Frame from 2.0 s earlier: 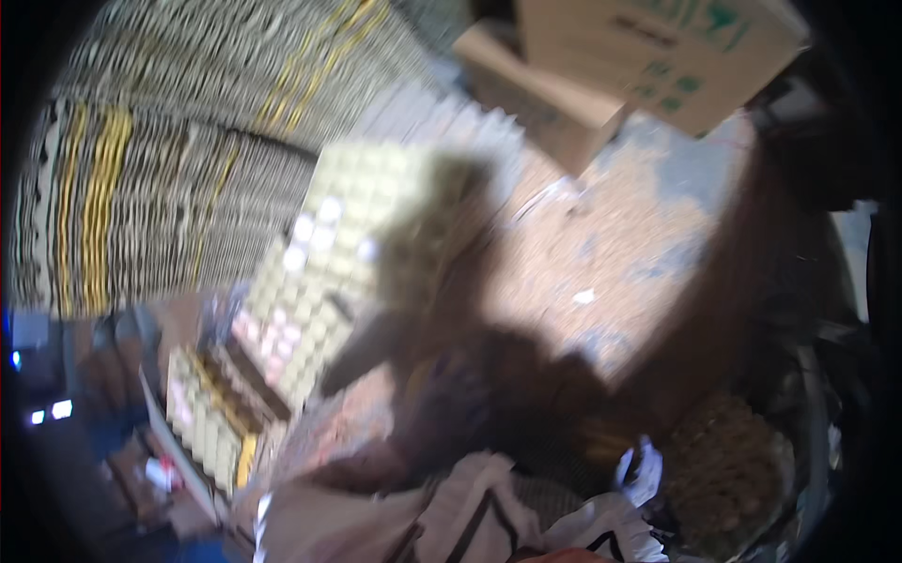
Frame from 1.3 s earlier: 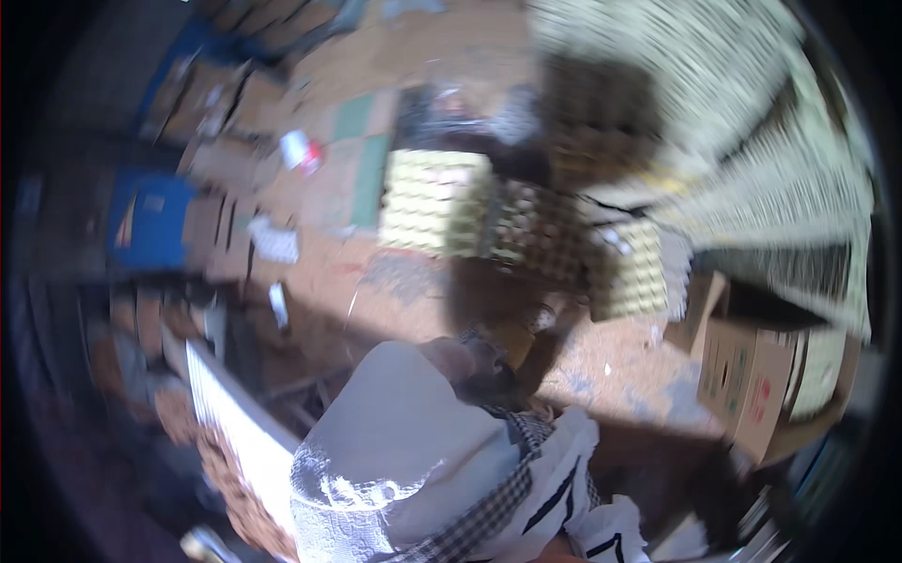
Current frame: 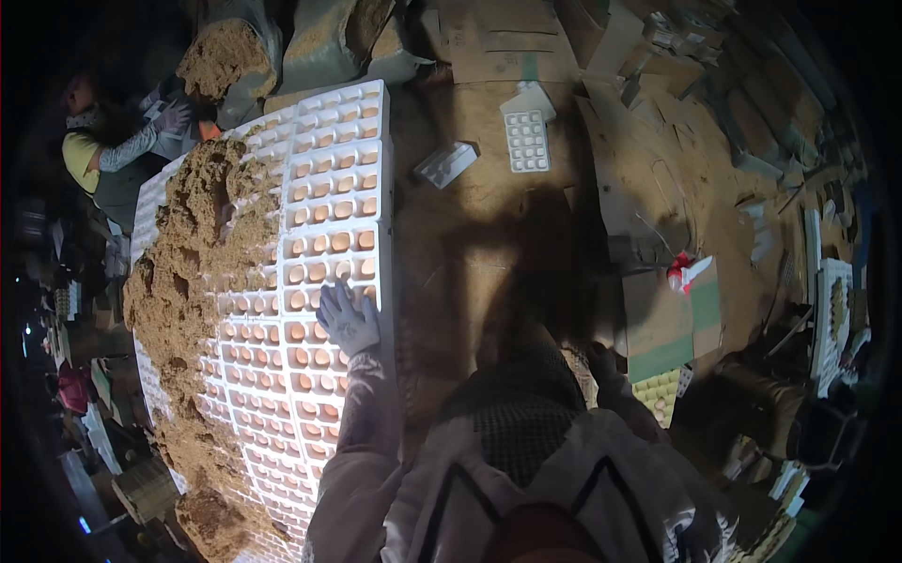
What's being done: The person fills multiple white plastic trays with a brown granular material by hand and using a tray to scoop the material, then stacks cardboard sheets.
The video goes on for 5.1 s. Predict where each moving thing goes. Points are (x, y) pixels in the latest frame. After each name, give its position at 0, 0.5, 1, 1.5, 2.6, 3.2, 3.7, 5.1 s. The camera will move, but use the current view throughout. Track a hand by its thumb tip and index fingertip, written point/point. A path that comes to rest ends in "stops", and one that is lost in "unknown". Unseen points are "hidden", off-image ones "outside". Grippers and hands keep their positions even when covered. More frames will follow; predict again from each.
empty white foam egg tray: (527, 141) (527, 141) (527, 141) (527, 147) (307, 208) (219, 225) (189, 172) (174, 508)
left hand: (367, 297)/(338, 280) (327, 299)/(311, 301) (330, 196)/(297, 204) (325, 195)/(291, 209) (346, 234)/(333, 231) (284, 338)/(279, 339) (375, 429)/(362, 461) outside
right hand: (584, 345)/(585, 340) (486, 202)/(486, 195) (493, 169)/(500, 162) (510, 173)/(517, 169) (387, 246)/(344, 228) (284, 247)/(246, 204) (212, 192)/(195, 157) (191, 502)/(164, 481)

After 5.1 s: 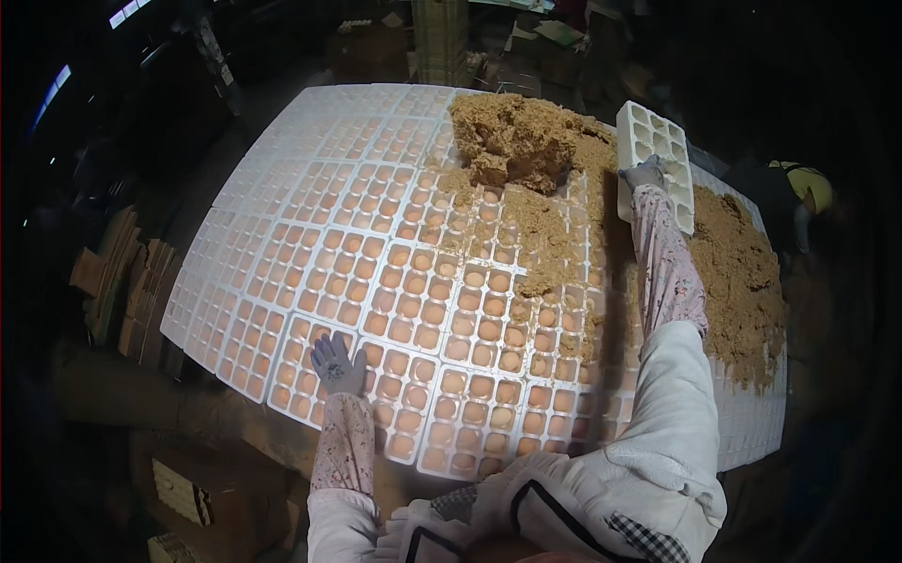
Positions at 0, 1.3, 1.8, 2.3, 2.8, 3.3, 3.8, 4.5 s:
empty white foam egg tray: (657, 165) (482, 56) (514, 150) (582, 207) (603, 236) (366, 258) (574, 254) (581, 333)
pile of brown granular material: (592, 190) (406, 210) (409, 276) (417, 275) (427, 282) (387, 310) (423, 271) (451, 269)
left hand: (361, 354)/(334, 333) (302, 337)/(275, 312) (316, 364)/(286, 333) (313, 358)/(285, 330) (313, 356)/(283, 327) (308, 352)/(281, 325) (311, 360)/(286, 328) (311, 365)/(290, 334)
right hand: (620, 172)/(653, 157) (459, 112)/(494, 47) (487, 180)/(530, 138) (502, 242)/(551, 216) (545, 254)/(603, 228) (347, 293)/(390, 237) (532, 266)/(579, 247) (537, 335)/(587, 319)

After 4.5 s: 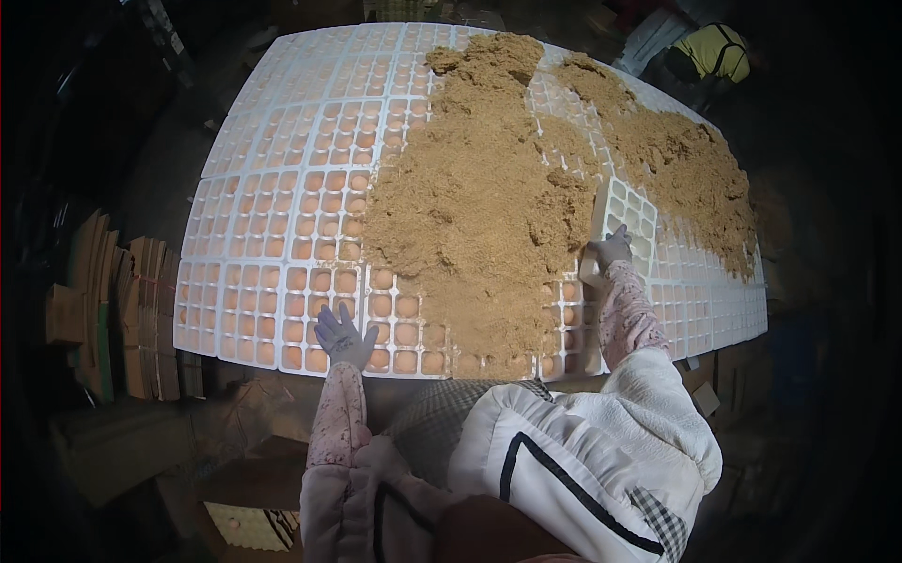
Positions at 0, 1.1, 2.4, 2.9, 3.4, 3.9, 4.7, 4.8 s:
empty white foam egg tray: (623, 235) (457, 192) (472, 179) (585, 287) (286, 226) (585, 194) (320, 224) (413, 234)
pile of brown granular material: (493, 197) (481, 217) (424, 204) (429, 216) (396, 215) (426, 227) (333, 205) (339, 218)
left hand: (375, 329)/(338, 304) (393, 319)/(335, 296) (335, 308)/(301, 287) (358, 304)/(348, 271) (256, 281)/(243, 266) (289, 289)/(265, 265) (302, 291)/(280, 263) (306, 313)/(294, 280)
right hand: (590, 242)/(623, 224) (442, 241)/(448, 185) (437, 220)/(455, 172) (549, 284)/(590, 275) (282, 278)/(279, 230) (558, 180)/(580, 180) (345, 269)/(326, 220) (410, 284)/(420, 230)

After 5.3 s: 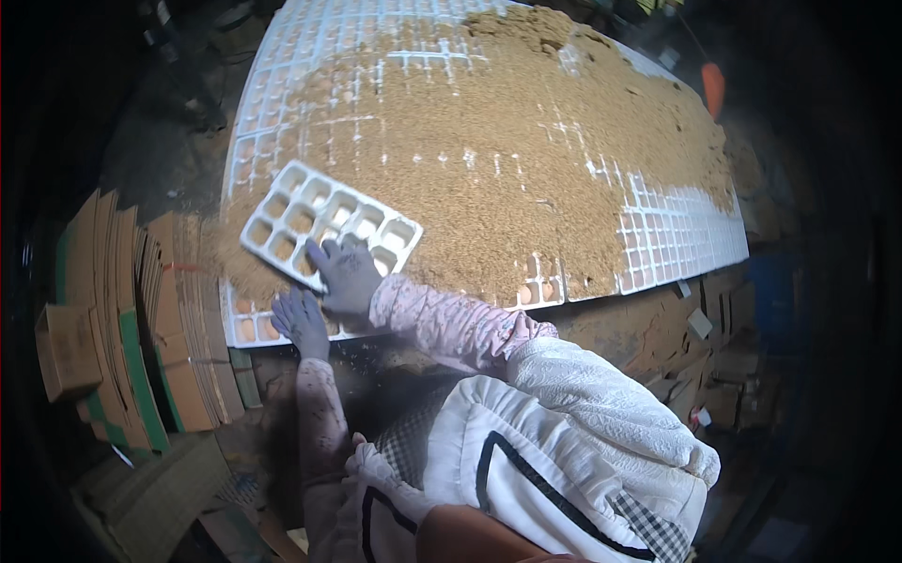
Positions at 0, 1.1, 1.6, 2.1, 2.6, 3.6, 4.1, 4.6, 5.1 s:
empty white foam egg tray: (331, 232) (653, 233) (689, 237) (687, 170) (618, 125) (402, 180) (395, 218) (342, 325) (278, 140)
pile of brown granular material: (493, 162) (567, 165) (573, 134) (555, 136) (550, 146) (476, 176) (447, 189) (389, 190) (413, 158)
left hand: (308, 297)/(287, 287) (494, 223)/(482, 220) (541, 219)/(524, 209) (529, 217)/(516, 221) (538, 207)/(516, 199) (325, 298)/(295, 300) (349, 297)/(323, 278) (239, 340)/(225, 329) (272, 295)/(236, 286)
right hand: (335, 293)/(327, 240) (628, 245)/(651, 224) (667, 236)/(690, 227) (670, 163)/(687, 163) (602, 143)/(598, 123) (405, 230)/(394, 174) (396, 275)/(389, 212) (396, 349)/(339, 327) (302, 179)/(276, 140)

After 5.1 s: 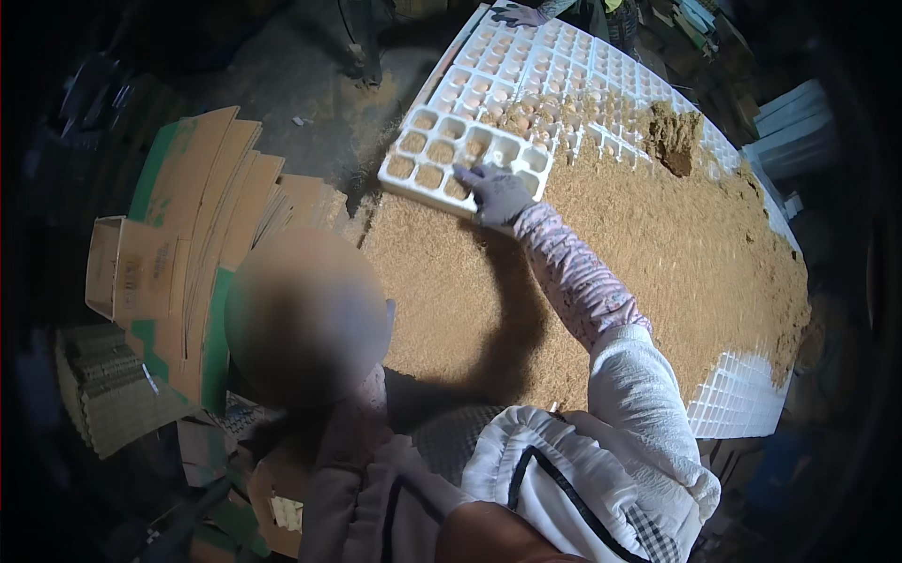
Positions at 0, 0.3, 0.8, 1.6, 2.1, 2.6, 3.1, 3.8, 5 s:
empty white foam egg tray: (467, 166) (663, 192) (538, 270) (460, 407) (444, 203) (489, 232) (665, 393) (722, 353) (771, 331)
pile of brown granular material: (585, 260) (558, 267) (602, 297) (568, 301) (593, 249) (595, 280) (629, 302) (695, 309) (664, 259)
left hand: (388, 306)/(356, 280) (389, 304)/(362, 281) (462, 336)/(442, 298) (328, 313)/(324, 291) (346, 301)/(329, 284) (375, 289)/(354, 267) (534, 392)/(541, 358) (523, 352)/(521, 329) (666, 346)/(665, 328)
right hand: (474, 219)/(464, 164) (631, 208)/(655, 174) (538, 329)/(539, 274) (488, 441)/(458, 413) (452, 260)/(435, 211) (487, 290)/(488, 234) (659, 419)/(678, 389) (697, 362)/(717, 344) (765, 312)/(773, 317)

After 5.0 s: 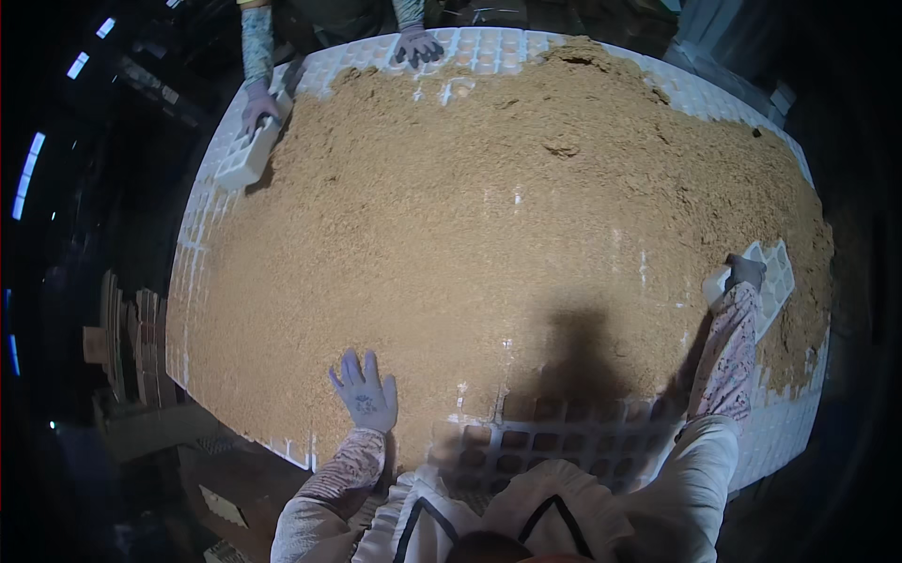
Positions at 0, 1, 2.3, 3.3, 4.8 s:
empty white foam egg tray: (751, 291) (404, 260) (184, 285) (247, 187) (395, 448)
pile of brown granular material: (479, 239) (321, 283) (184, 277) (248, 263) (299, 337)
left hand: (386, 377)/(365, 353) (207, 321)/(193, 311) (189, 315)/(178, 304) (187, 316)/(177, 307) (277, 427)/(257, 387)
right hand: (726, 260)/(752, 263) (372, 276)/(417, 247) (185, 316)/(186, 279) (233, 207)/(254, 172) (373, 471)/(387, 443)

